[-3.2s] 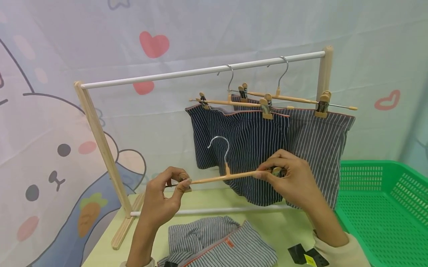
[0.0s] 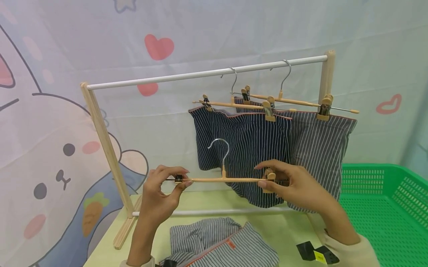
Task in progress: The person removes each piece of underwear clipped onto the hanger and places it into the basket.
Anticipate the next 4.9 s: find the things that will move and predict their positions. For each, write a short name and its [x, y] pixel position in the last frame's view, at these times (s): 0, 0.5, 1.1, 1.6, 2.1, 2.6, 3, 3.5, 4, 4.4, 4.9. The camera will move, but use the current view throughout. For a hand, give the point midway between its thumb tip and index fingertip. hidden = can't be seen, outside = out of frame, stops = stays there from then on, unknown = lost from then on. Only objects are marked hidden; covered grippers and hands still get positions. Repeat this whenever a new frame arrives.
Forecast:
wooden clip hanger: [224, 179] [221, 173] [220, 173] [218, 150] [206, 119] [200, 100] [196, 95] [193, 103] [188, 110] stops
left hand: [198, 175] [197, 173] [197, 171] [187, 163] [194, 165] stops
right hand: [260, 173] [266, 163] [264, 160] [262, 151] [246, 121] [232, 102] [225, 94] [223, 100] [217, 111] [226, 115] [257, 137]

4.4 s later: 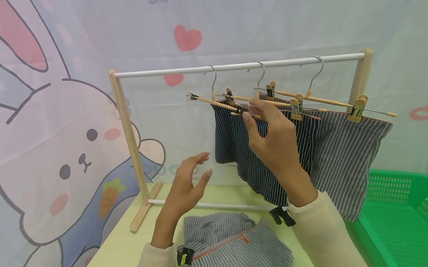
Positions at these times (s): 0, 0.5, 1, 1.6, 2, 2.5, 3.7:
light grey striped underwear: [235, 241] [235, 241] [235, 241] [235, 241] [235, 241] [229, 240] [266, 236]
left hand: [217, 161] [220, 163] [221, 164] [225, 167] [226, 167] [228, 169] [230, 171]
right hand: [252, 111] [282, 135] [272, 157] [248, 189] [239, 226] [241, 236] [263, 208]

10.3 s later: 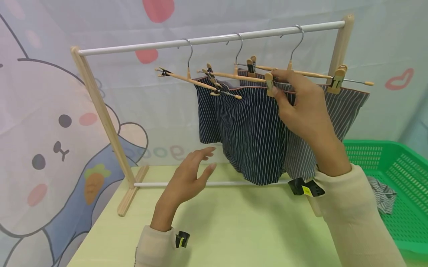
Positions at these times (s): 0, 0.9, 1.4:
wooden clip hanger: [237, 76] [238, 73] [248, 67]
navy striped underwear: [245, 128] [246, 126] [253, 123]
right hand: [272, 85] [274, 79] [285, 77]

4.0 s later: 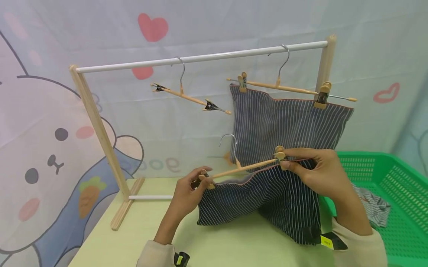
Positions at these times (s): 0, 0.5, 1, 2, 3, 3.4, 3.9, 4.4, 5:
wooden clip hanger: [239, 169] [234, 166] [233, 167] [238, 166] [236, 160] stops
navy striped underwear: [262, 197] [257, 198] [254, 198] [251, 199] [242, 198] [241, 199] [241, 200] [241, 200] [256, 210]
left hand: [218, 171] [209, 169] [209, 169] [209, 169] [208, 161] stops
right hand: [281, 158] [276, 157] [276, 156] [280, 150] [279, 144] [278, 147] stops

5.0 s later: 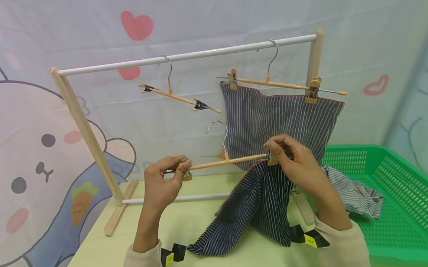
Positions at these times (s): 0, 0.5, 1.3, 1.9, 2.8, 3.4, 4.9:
navy striped underwear: [251, 209] [255, 209] [252, 209] [253, 209] [254, 210] [252, 235] [252, 235]
left hand: [199, 161] [204, 160] [203, 164] [204, 164] [207, 165] [206, 165] [200, 162]
right hand: [269, 144] [272, 144] [270, 142] [272, 142] [273, 142] [273, 141] [278, 152]

